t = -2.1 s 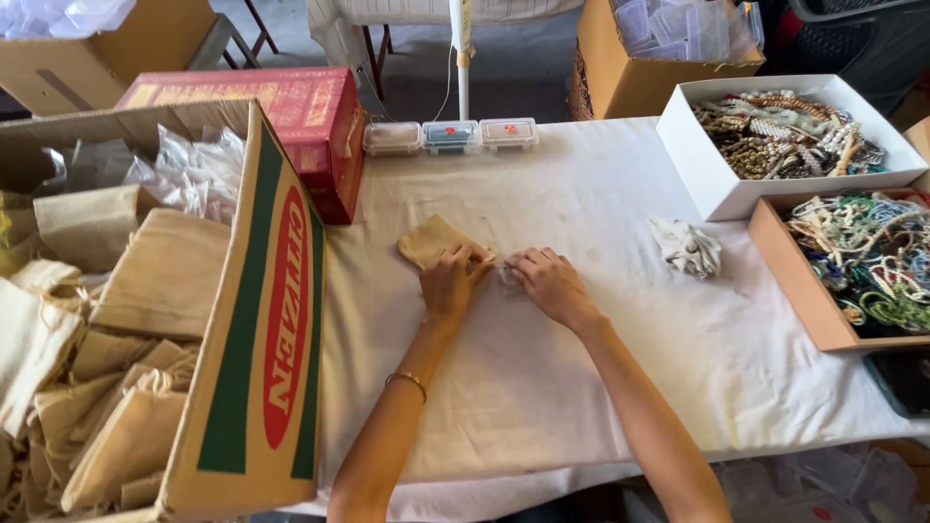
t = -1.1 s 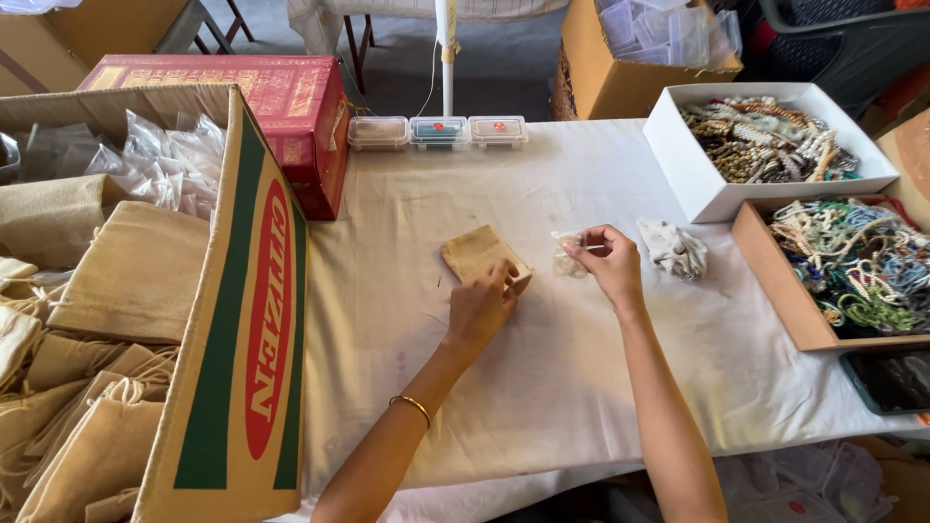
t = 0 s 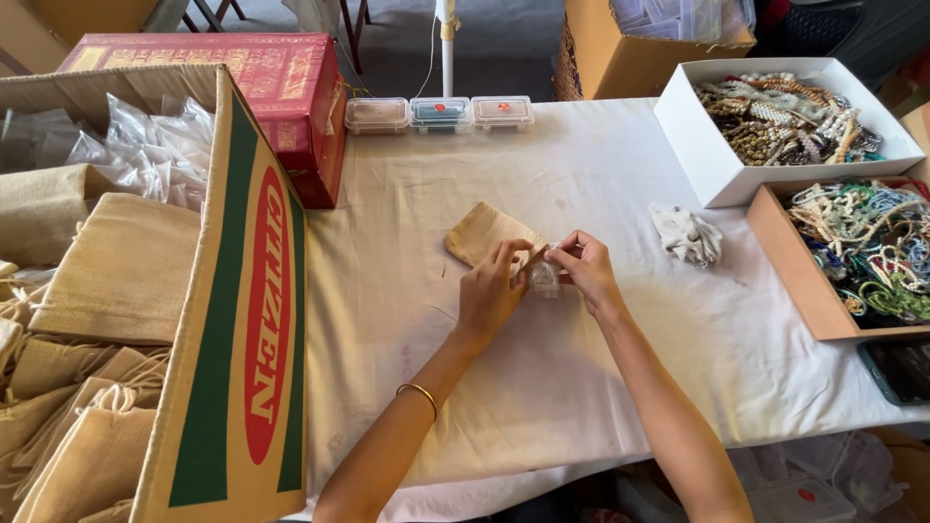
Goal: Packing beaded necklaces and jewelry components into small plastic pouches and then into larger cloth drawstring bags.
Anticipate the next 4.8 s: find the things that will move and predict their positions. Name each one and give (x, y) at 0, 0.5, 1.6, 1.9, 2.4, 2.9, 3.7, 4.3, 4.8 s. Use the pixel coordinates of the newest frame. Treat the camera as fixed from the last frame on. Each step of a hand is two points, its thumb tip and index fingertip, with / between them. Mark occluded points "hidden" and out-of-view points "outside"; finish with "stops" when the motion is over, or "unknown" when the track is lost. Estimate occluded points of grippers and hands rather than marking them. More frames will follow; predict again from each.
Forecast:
beige cloth drawstring bag: (491, 237) (500, 232) (517, 232) (518, 227) (527, 229) (527, 229) (524, 227) (518, 231) (528, 230)
left hand: (523, 269)/(525, 246) (522, 266)/(518, 261) (542, 284)/(525, 261) (521, 271)/(522, 256) (512, 274)/(512, 247) (506, 268)/(507, 257) (516, 260)/(514, 244) (508, 255)/(503, 250) (513, 258)/(515, 237)
right hand: (548, 249)/(558, 252) (556, 246)/(565, 248) (553, 253)/(559, 246) (549, 265)/(541, 233) (546, 278)/(541, 249) (535, 282)/(533, 248) (536, 267)/(534, 243) (541, 259)/(536, 242) (546, 252)/(540, 241)

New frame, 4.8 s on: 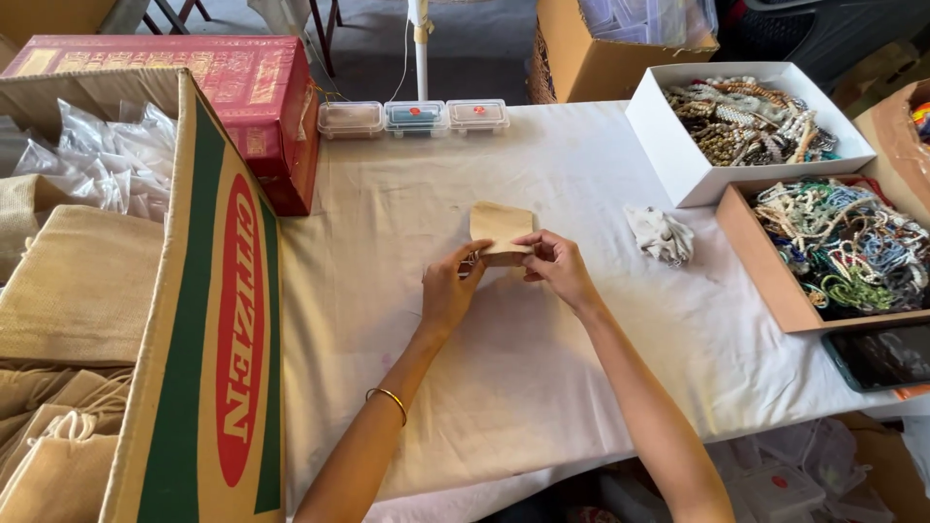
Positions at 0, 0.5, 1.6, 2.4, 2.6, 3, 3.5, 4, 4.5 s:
beige cloth drawstring bag: (501, 232) (491, 233) (480, 243) (481, 240) (487, 240) (507, 252) (515, 246) (492, 250) (502, 264)
left hand: (488, 261)/(489, 240) (469, 253)/(467, 249) (470, 255)/(472, 258) (468, 252)/(461, 251) (470, 239)/(449, 208) (498, 265)/(485, 230) (504, 267)/(493, 238) (494, 267)/(494, 260) (511, 282)/(507, 267)
right hand: (520, 254)/(514, 243) (505, 262)/(499, 245) (482, 280)/(488, 261) (488, 277)/(483, 256) (504, 255)/(505, 242) (527, 244)/(529, 232) (529, 239)/(530, 228) (508, 247)/(515, 219) (511, 252)/(514, 249)

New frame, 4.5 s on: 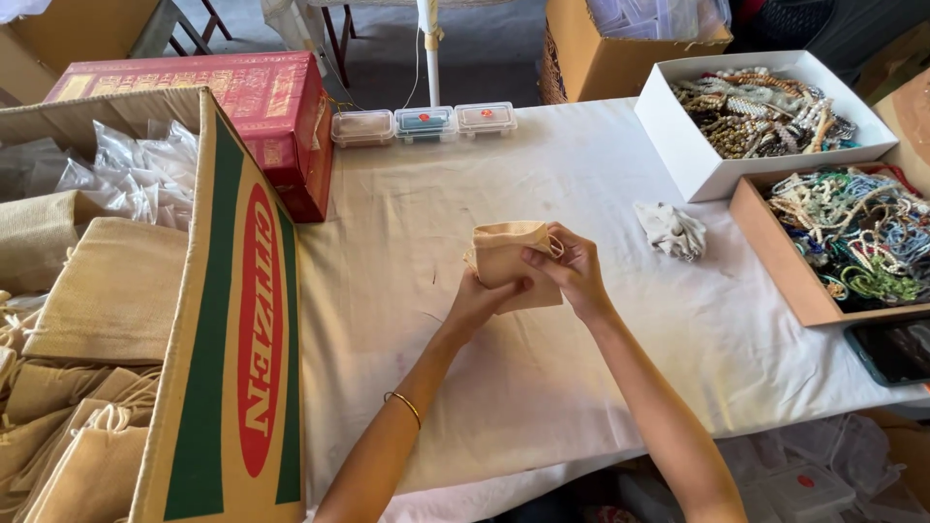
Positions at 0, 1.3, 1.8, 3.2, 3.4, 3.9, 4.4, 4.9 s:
beige cloth drawstring bag: (516, 264) (515, 273) (515, 259) (493, 255) (496, 260) (537, 280) (510, 254) (512, 262)
left hand: (525, 283)/(521, 268) (494, 273)/(505, 252) (506, 270)/(504, 259) (498, 264)/(500, 263) (497, 266)/(497, 268) (520, 305)/(528, 263) (497, 265)/(494, 264) (496, 261)/(497, 252)
right hand: (525, 253)/(527, 250) (538, 266)/(523, 251) (538, 247)/(525, 252) (511, 263)/(504, 243) (519, 267)/(511, 250) (548, 252)/(537, 255) (538, 247)/(524, 242) (528, 253)/(523, 245)

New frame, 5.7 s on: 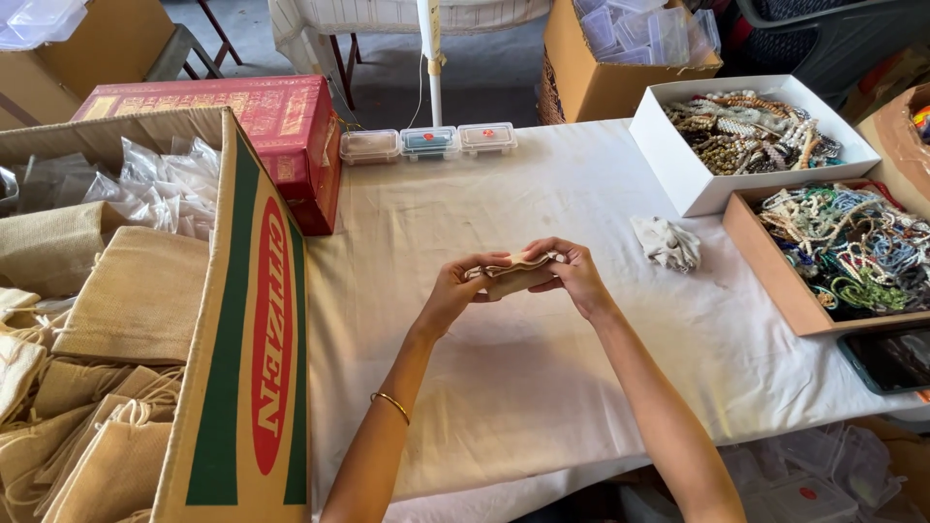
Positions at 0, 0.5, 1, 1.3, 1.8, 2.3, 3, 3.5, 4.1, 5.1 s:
beige cloth drawstring bag: (517, 275) (511, 272) (508, 260) (506, 272) (507, 276) (502, 275) (507, 271) (507, 265) (475, 251) (460, 262)
left hand: (494, 273)/(509, 262) (505, 268)/(494, 255) (503, 269)/(493, 256) (498, 265)/(480, 258) (496, 281)/(470, 257) (491, 285)/(469, 263) (494, 263)/(486, 247) (500, 279)/(500, 253) (474, 250)/(467, 224) (515, 278)/(498, 230)
right hand: (542, 266)/(529, 259) (540, 247)/(526, 256) (545, 237)/(522, 242) (524, 251)/(523, 247) (522, 261)/(528, 260) (516, 261)/(518, 257) (513, 269)/(513, 253) (531, 240)/(520, 240) (535, 250)/(542, 231) (643, 235)/(653, 213)

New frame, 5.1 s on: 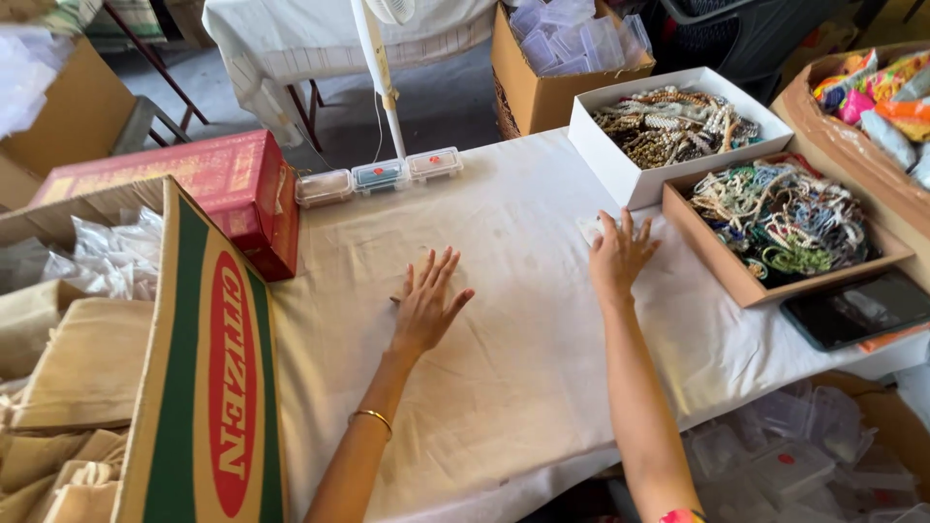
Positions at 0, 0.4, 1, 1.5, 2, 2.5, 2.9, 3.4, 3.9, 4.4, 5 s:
beige cloth drawstring bag: (421, 285) (424, 266) stops
crumpled white rag: (612, 237) (494, 291) (421, 271) (450, 284) (409, 280) (374, 284) (374, 281) (379, 273) (452, 280) (562, 229) (514, 264)
clear plastic box with hinged lid: hidden hidden hidden hidden hidden (715, 456) (730, 458) (494, 291) (493, 285) (493, 279) (487, 300)
left hand: (474, 294)/(454, 251) (500, 310)/(477, 265) (437, 289)/(419, 268) (455, 300)/(445, 293) (427, 292)/(413, 279) (394, 286)/(375, 278) (397, 286)/(381, 278) (409, 278)/(382, 265) (474, 302)/(432, 278) (476, 288)/(467, 265) (447, 263)/(434, 246)
right hand: (596, 238)/(601, 216) (499, 278)/(494, 268) (862, 459)/(857, 458) (741, 477)/(721, 440) (723, 465)/(704, 418) (744, 480)/(751, 457) (758, 476)/(766, 458) (531, 267)/(515, 294) (468, 285)/(461, 258) (564, 221)/(572, 218) (509, 280)/(524, 259)

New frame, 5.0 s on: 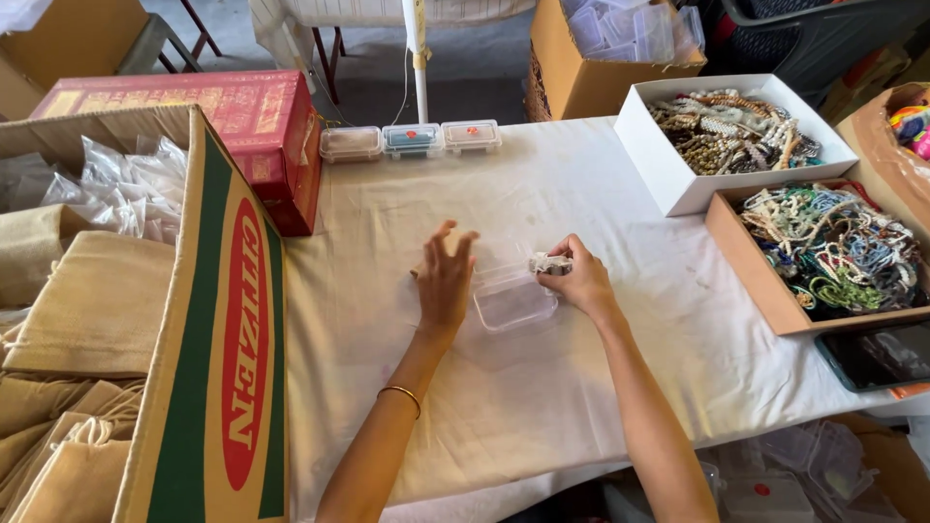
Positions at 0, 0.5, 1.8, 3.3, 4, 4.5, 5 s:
crumpled white rag: (551, 264) (558, 257) (499, 278) (489, 280) (517, 289) (500, 281) (510, 274)
clear plastic box with hinged lid: (513, 298) (517, 273) (512, 268) (511, 266) (506, 273) (508, 270) (510, 264)
left hand: (476, 253)/(464, 233) (512, 305)/(499, 258) (512, 312)/(486, 243) stops
right hand: (537, 278)/(555, 258) (544, 266)/(560, 248) (505, 284)/(494, 269) (515, 279)/(508, 274) (514, 295)/(518, 296) (506, 282)/(502, 277) (517, 275)/(526, 272)

